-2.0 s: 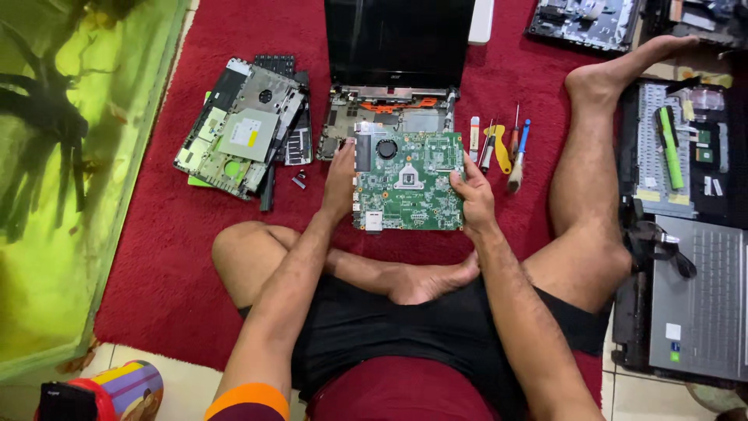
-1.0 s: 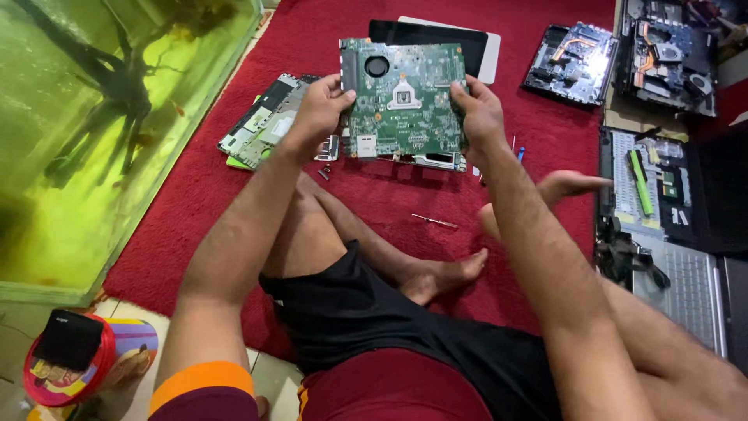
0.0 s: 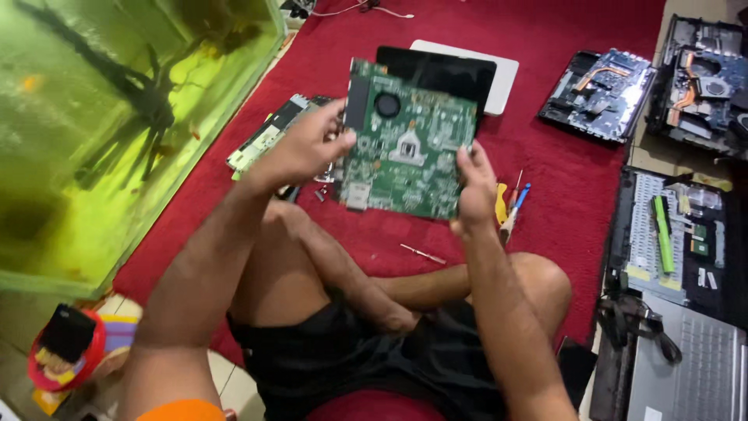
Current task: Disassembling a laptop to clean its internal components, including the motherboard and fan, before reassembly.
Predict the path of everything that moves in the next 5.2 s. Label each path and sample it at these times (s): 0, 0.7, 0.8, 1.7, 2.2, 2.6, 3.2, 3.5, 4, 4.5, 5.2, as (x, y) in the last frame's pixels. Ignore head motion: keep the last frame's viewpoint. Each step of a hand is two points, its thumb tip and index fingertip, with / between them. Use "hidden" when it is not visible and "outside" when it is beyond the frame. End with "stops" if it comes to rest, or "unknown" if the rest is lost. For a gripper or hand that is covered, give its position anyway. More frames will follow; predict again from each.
green laptop motherboard: (408, 145) (388, 153) (372, 152) (376, 172) (375, 168) (392, 163) (379, 190) (392, 199) (396, 206) stops
black cooling fan with heatsink: (387, 105) (365, 132) (363, 136) (345, 163) (340, 164) (366, 164) (353, 208) (372, 213) (377, 220) stops
silver and black screwdriver: (486, 199) (486, 199) (486, 199) (486, 199) (486, 199) (486, 199) (486, 199) (486, 199) (486, 199) (470, 190) (443, 176)
left hand: (351, 139)/(357, 106) (340, 155)/(339, 135) (326, 157)/(340, 142) (340, 184)/(346, 179) (338, 182)/(347, 175) (307, 162)/(334, 174) (344, 173)/(348, 172) (365, 181)/(365, 181) (375, 200)/(368, 181) stops
right hand: (464, 151)/(461, 137) (410, 180)/(427, 162) (403, 173)/(403, 169) (431, 178)/(423, 175) (439, 184)/(418, 186) (446, 182)/(440, 174) (435, 196)/(426, 202) (437, 203)/(437, 199) (430, 211)/(432, 206) (454, 180)/(462, 170) (420, 178)/(433, 168)

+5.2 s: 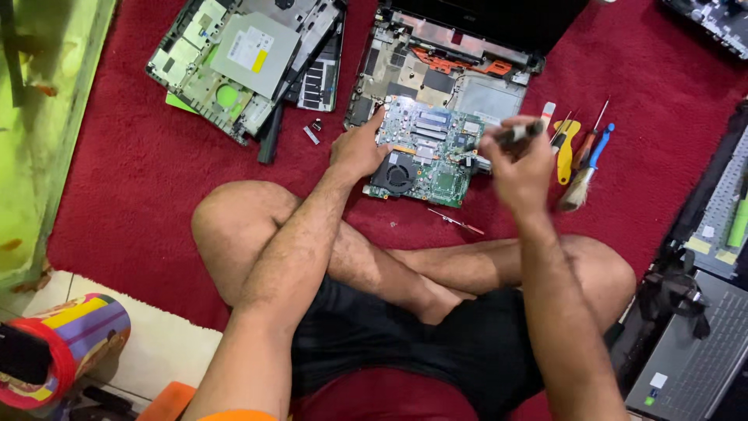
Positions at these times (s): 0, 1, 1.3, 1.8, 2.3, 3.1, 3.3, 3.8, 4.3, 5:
silver and black screwdriver: (514, 136) (468, 149) (465, 148) (467, 152) (461, 144) (446, 143) (445, 143) (455, 146) (453, 148) (455, 174)
left hand: (389, 145)/(382, 114) (382, 141)/(383, 114) (381, 141)/(383, 116) (381, 141)/(384, 114) (382, 143)/(385, 116) (382, 144)/(385, 114) (382, 145)/(384, 116) (388, 138)/(389, 117) (413, 159)/(418, 150) (409, 160)/(411, 154)
right hand: (479, 140)/(503, 125) (459, 150)/(475, 134) (458, 149)/(465, 143) (457, 151)/(466, 147) (451, 149)/(463, 148) (461, 157)/(450, 142) (465, 149)/(445, 139) (456, 160)/(463, 141) (458, 154)/(458, 146) (445, 175)/(448, 171)

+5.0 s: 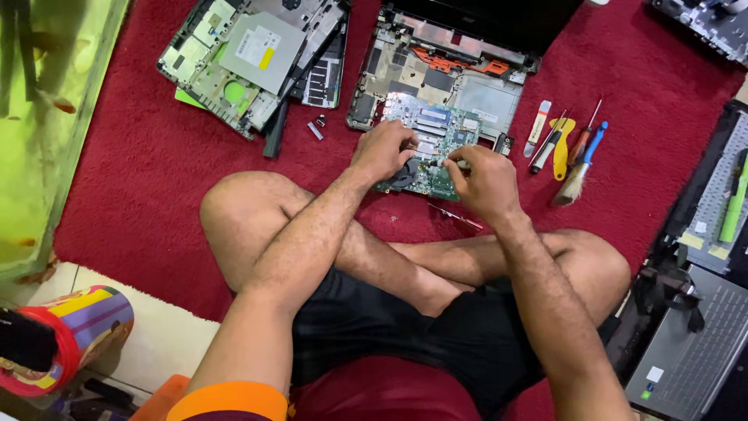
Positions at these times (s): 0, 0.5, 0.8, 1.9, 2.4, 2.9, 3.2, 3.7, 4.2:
green laptop motherboard: (425, 146) (426, 147) (426, 147) (426, 150) (428, 150) (427, 152) (429, 152) (435, 147) (444, 139)
black cooling fan with heatsink: (402, 175) (399, 170) (399, 170) (399, 173) (401, 174) (400, 175) (401, 175) (408, 170) (415, 157)
silver and black screwdriver: (456, 165) (449, 164) (449, 164) (437, 165) (437, 163) (435, 162) (441, 159) (452, 153) (463, 146)
left hand: (411, 154)/(413, 148) (391, 137)/(391, 129) (387, 139)/(375, 136) (385, 150)/(372, 150) (386, 151)/(372, 148) (385, 154)/(375, 155) (386, 152)/(378, 153) (396, 147)/(385, 152) (400, 133)/(397, 135)
right hand: (446, 165)/(449, 161) (442, 163)/(445, 161) (442, 163)/(445, 162) (434, 169)/(447, 169) (440, 177)/(442, 158) (452, 169)/(442, 158) (439, 171)/(436, 170) (448, 169)/(446, 163) (465, 152)/(466, 148)

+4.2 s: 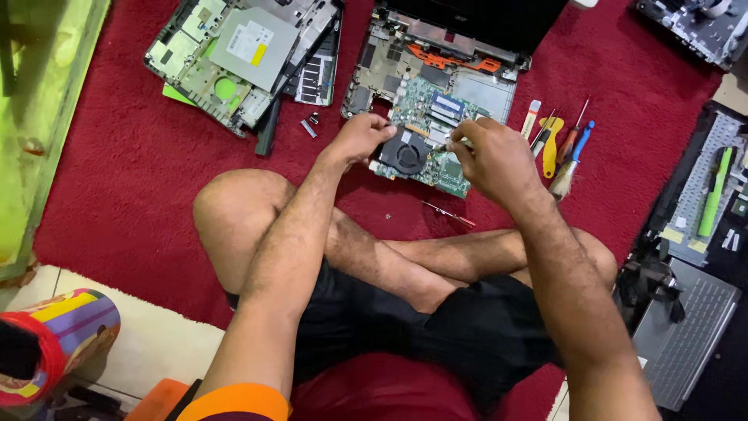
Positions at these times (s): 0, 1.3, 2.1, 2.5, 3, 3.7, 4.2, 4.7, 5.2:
silver and black screwdriver: (456, 143) (448, 153) (436, 174) (435, 172) (435, 169) (451, 170) (476, 165) (460, 129) (439, 127)
left hand: (392, 130)/(388, 133) (394, 141)/(385, 123) (395, 139)/(387, 121) (394, 139)/(386, 121) (395, 140)/(386, 120) (391, 140)/(383, 118) (406, 179)/(413, 137) stops
right hand: (458, 149)/(459, 145) (450, 157)/(451, 151) (437, 175)/(449, 176) (443, 174)/(429, 171) (433, 180)/(437, 162) (451, 175)/(449, 169) (462, 168)/(464, 160) (450, 124)/(456, 125) (447, 131)/(448, 127)

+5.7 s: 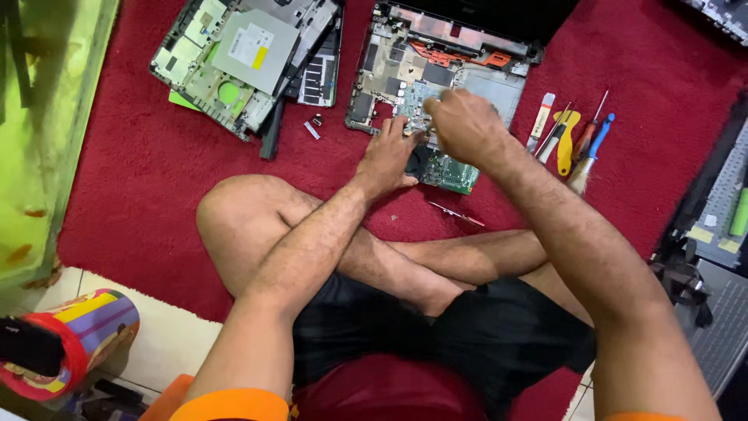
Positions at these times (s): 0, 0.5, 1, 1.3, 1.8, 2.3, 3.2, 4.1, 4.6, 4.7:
silver and black screwdriver: (428, 125) (432, 121) (429, 124) (429, 124) (440, 116) (482, 130) (461, 129) (416, 219) (413, 209) (413, 209)
right hand: (438, 119)/(437, 115) (445, 120)/(436, 114) (444, 120)/(435, 116) (440, 128)/(433, 114) (448, 122)/(445, 114) (480, 130)/(482, 126) (470, 132)/(462, 122) (428, 215)/(431, 206) (424, 178)/(428, 176) (424, 178)/(428, 177)

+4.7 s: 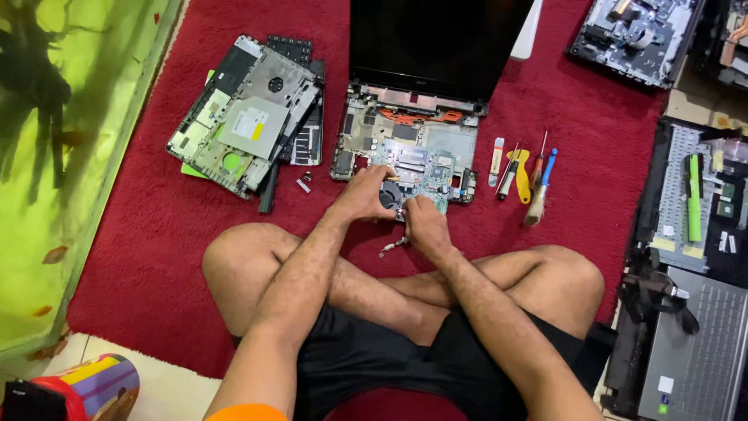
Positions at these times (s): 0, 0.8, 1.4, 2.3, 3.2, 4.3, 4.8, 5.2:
black cooling fan with heatsink: (388, 195) (386, 173) (387, 182) (381, 172) (389, 194) (392, 196) (395, 193) (394, 190)
left hand: (393, 216)/(392, 178) (402, 191)/(384, 149) (410, 205)/(385, 150) (386, 191)/(376, 147) (377, 196)/(391, 183) (361, 206)/(393, 182) (386, 208)/(396, 177) (388, 198)/(398, 168)
right hand: (404, 212)/(407, 211) (413, 200)/(412, 196) (418, 193)/(416, 194) (404, 185)/(401, 185) (401, 187)/(396, 176) (417, 193)/(415, 185) (416, 188)/(410, 180) (420, 178)/(420, 177)

